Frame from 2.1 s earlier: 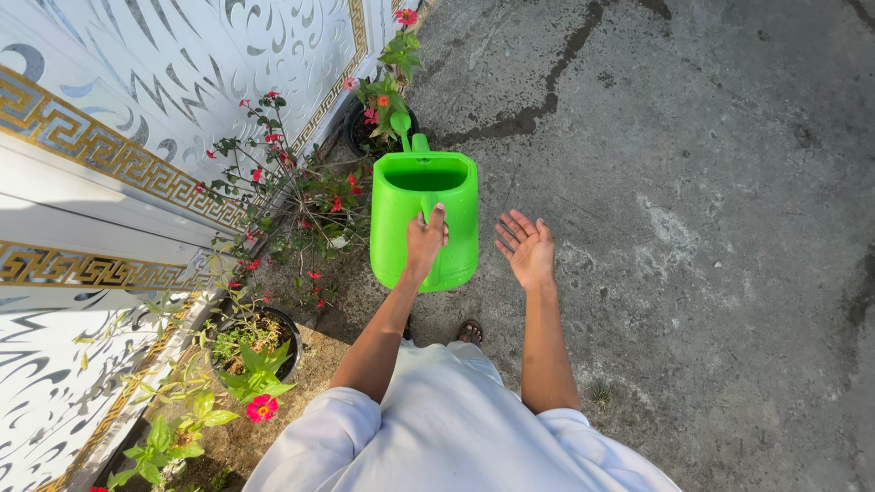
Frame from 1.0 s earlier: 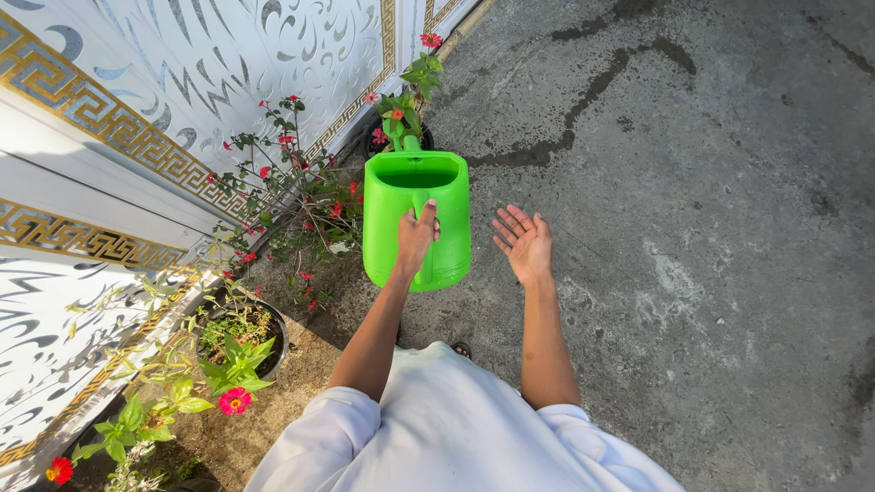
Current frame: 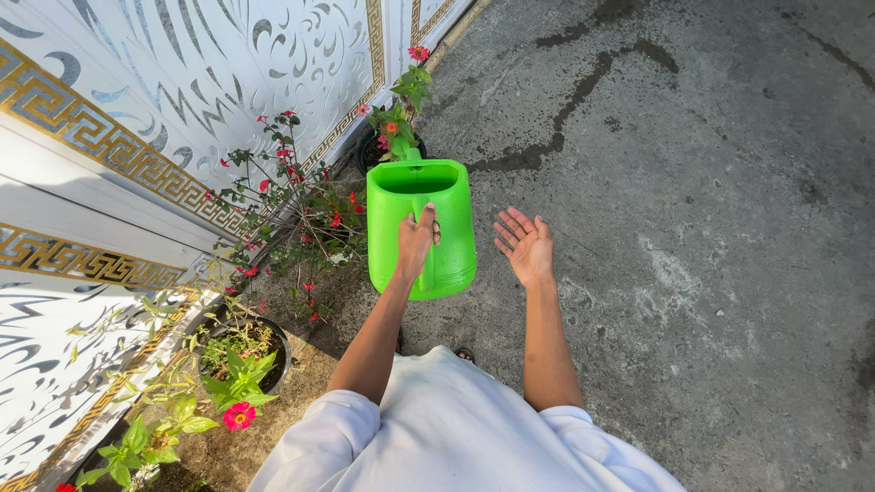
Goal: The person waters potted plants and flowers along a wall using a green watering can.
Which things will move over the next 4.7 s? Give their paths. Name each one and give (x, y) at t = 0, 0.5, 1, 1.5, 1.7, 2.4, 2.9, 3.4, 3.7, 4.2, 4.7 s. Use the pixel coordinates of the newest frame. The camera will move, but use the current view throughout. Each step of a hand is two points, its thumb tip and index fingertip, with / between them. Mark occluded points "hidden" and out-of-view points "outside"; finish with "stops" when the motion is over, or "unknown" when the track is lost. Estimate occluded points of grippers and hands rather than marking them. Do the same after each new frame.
green watering can: (420, 224) (420, 228) (417, 225) (421, 224) (417, 225) (469, 258) (520, 347) outside outside outside outside
left hand: (431, 205)/(435, 217) (432, 209)/(435, 221) (432, 208)/(434, 220) (434, 207)/(436, 220) (433, 210)/(435, 222) (479, 251)/(485, 259) (523, 344)/(528, 347) outside outside outside outside
right hand: (539, 218)/(509, 209) (537, 221)/(508, 212) (536, 221)/(506, 212) (537, 224)/(508, 214) (531, 226)/(503, 217) (544, 213)/(515, 217) (549, 252)/(522, 263) (528, 406)/(515, 423) outside outside outside

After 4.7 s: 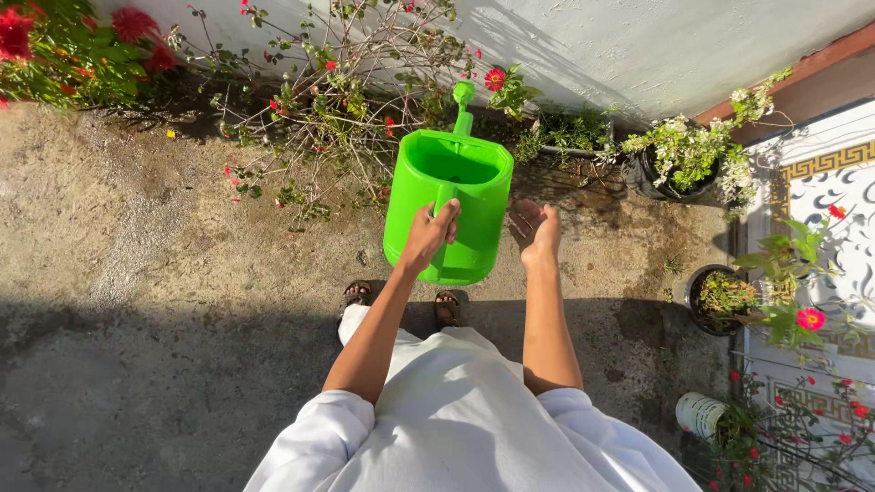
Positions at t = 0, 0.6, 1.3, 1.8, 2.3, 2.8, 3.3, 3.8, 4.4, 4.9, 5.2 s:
green watering can: (448, 202) (368, 253) (250, 313) (214, 209) (200, 151) (168, 196) (75, 232) outside outside outside outside
left hand: (456, 201)/(456, 216) (378, 252)/(378, 267) (252, 309)/(261, 318) (224, 209)/(231, 222) (218, 149)/(221, 171) (177, 188)/(190, 205) (73, 230)/(96, 243) outside outside outside outside
right hand: (548, 206)/(527, 204) (488, 292)/(472, 275) (414, 348)/(397, 327) (378, 267)/(364, 254) (358, 249)/(347, 234) (350, 268)/(338, 253) (299, 275)/(280, 266) (150, 179)/(134, 179) (51, 122)/(45, 128) (22, 63)/(13, 72) outside

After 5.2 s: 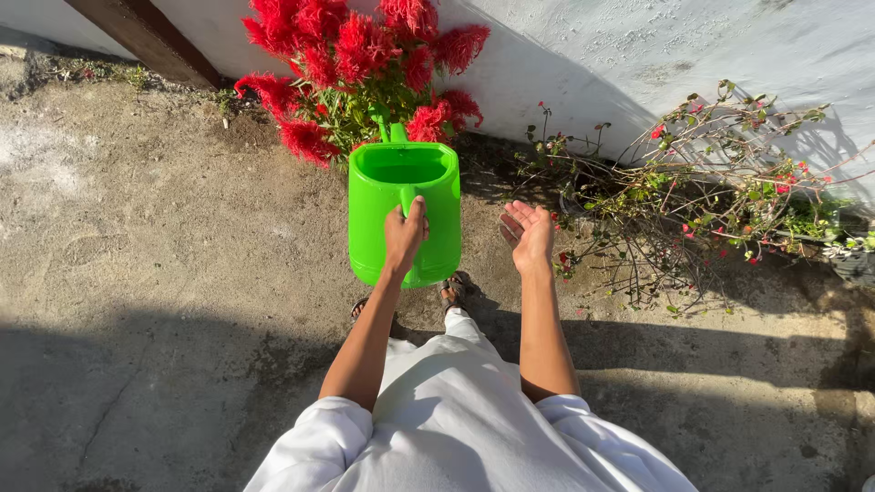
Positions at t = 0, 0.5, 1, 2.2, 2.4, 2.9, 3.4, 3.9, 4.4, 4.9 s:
green watering can: (403, 210) (349, 225) (367, 231) (358, 240) (353, 225) (378, 242) (398, 254) (413, 261) (374, 231) (355, 230)
left hand: (420, 198)/(425, 215) (365, 213)/(365, 229) (380, 217)/(383, 233) (368, 221)/(372, 236) (358, 204)/(364, 219) (394, 231)/(403, 248) (404, 262)/(402, 259) (287, 227)/(306, 216) (241, 173)/(258, 161) (228, 167)/(246, 159)
right hand: (539, 208)/(516, 205) (490, 247)/(469, 239) (508, 244)/(484, 235) (497, 247)/(473, 239) (496, 249)/(473, 241) (405, 224)/(405, 249) (411, 243)/(408, 247) (433, 242)/(425, 259) (398, 211)/(389, 226) (381, 212)/(371, 226)

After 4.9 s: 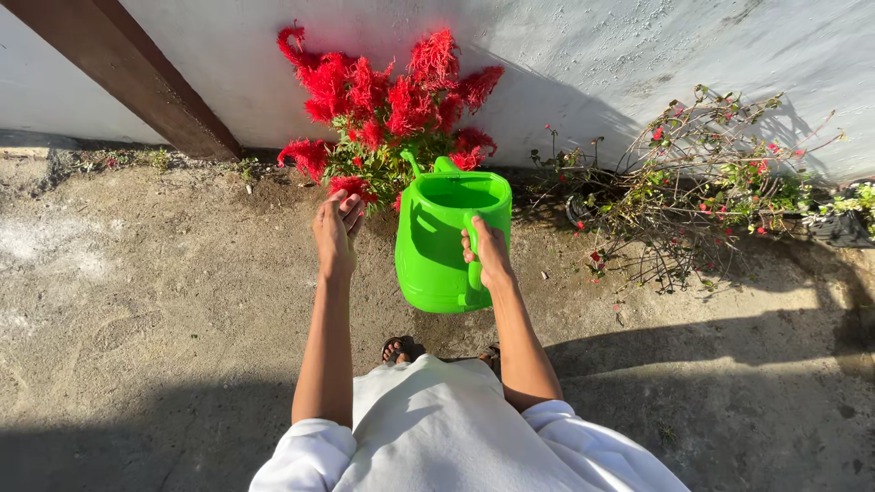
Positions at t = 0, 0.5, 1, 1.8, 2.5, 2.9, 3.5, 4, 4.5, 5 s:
green watering can: (453, 236) (453, 243) (456, 247) (453, 244) (454, 242) (486, 251) (605, 258) (676, 281) (708, 275) (695, 236)
left hand: (333, 199)/(344, 192) (337, 206)/(346, 199) (334, 207)/(346, 200) (327, 208)/(342, 201) (329, 203)/(344, 197) (377, 199)/(389, 197) (496, 199)/(505, 199) (570, 206)/(575, 207) (626, 179)/(632, 185) (643, 131)/(650, 140)
right hand: (475, 216)/(466, 231) (475, 224)/(467, 236) (477, 228)/(470, 240) (472, 226)/(465, 238) (475, 226)/(467, 237) (519, 237)/(510, 248) (645, 262)/(630, 271) (710, 287)/(698, 288) (739, 285)/(720, 288) (729, 251)/(710, 252)

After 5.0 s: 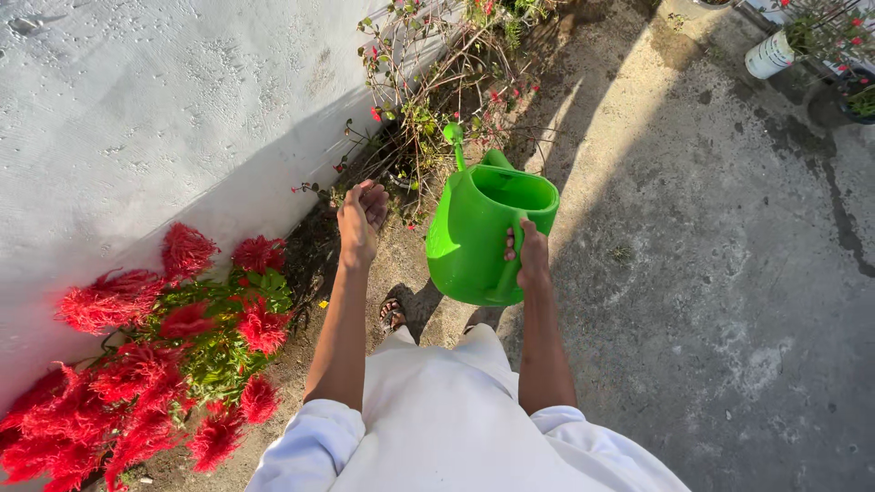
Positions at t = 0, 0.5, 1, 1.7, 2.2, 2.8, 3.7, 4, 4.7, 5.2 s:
green watering can: (489, 230) (501, 195) (511, 188) (492, 201) (486, 221) (555, 219) (539, 220) (532, 225) stops
left hand: (355, 188)/(370, 182) (361, 172)/(373, 167) (371, 177)/(382, 170) (368, 175)/(380, 169) (356, 190)/(369, 184) (436, 228)/(444, 217) (429, 211)/(435, 201) (413, 212)/(421, 202) stops
right hand: (524, 219)/(512, 232) (528, 178)/(519, 194) (535, 167)/(527, 183) (521, 182)/(513, 198) (516, 201)/(507, 217) (580, 198)/(571, 210) (557, 199)/(550, 217) stops

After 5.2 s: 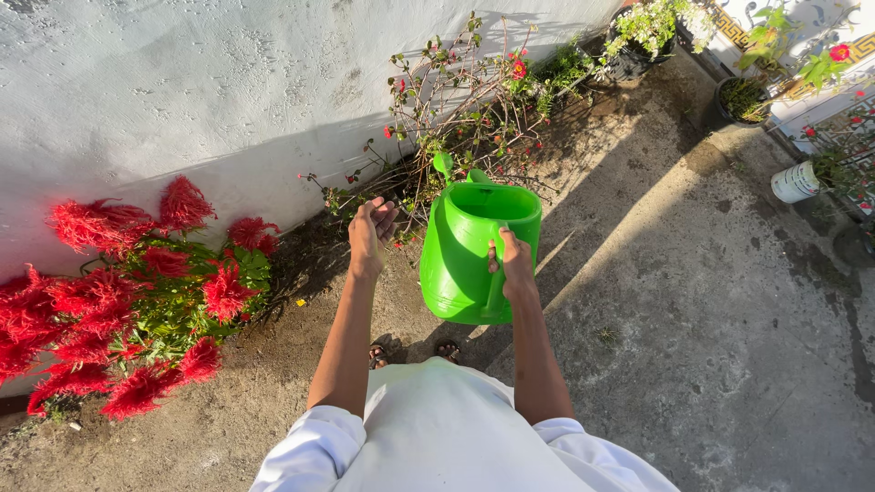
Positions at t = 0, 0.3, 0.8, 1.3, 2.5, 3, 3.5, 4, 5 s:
left hand: (369, 203)/(381, 198) (369, 202)/(380, 198) (368, 205)/(379, 200) (374, 205)/(381, 208) (376, 206)/(381, 208) (371, 208)/(379, 209) (368, 208)/(378, 206) (362, 210)/(371, 212) (356, 216)/(368, 220)

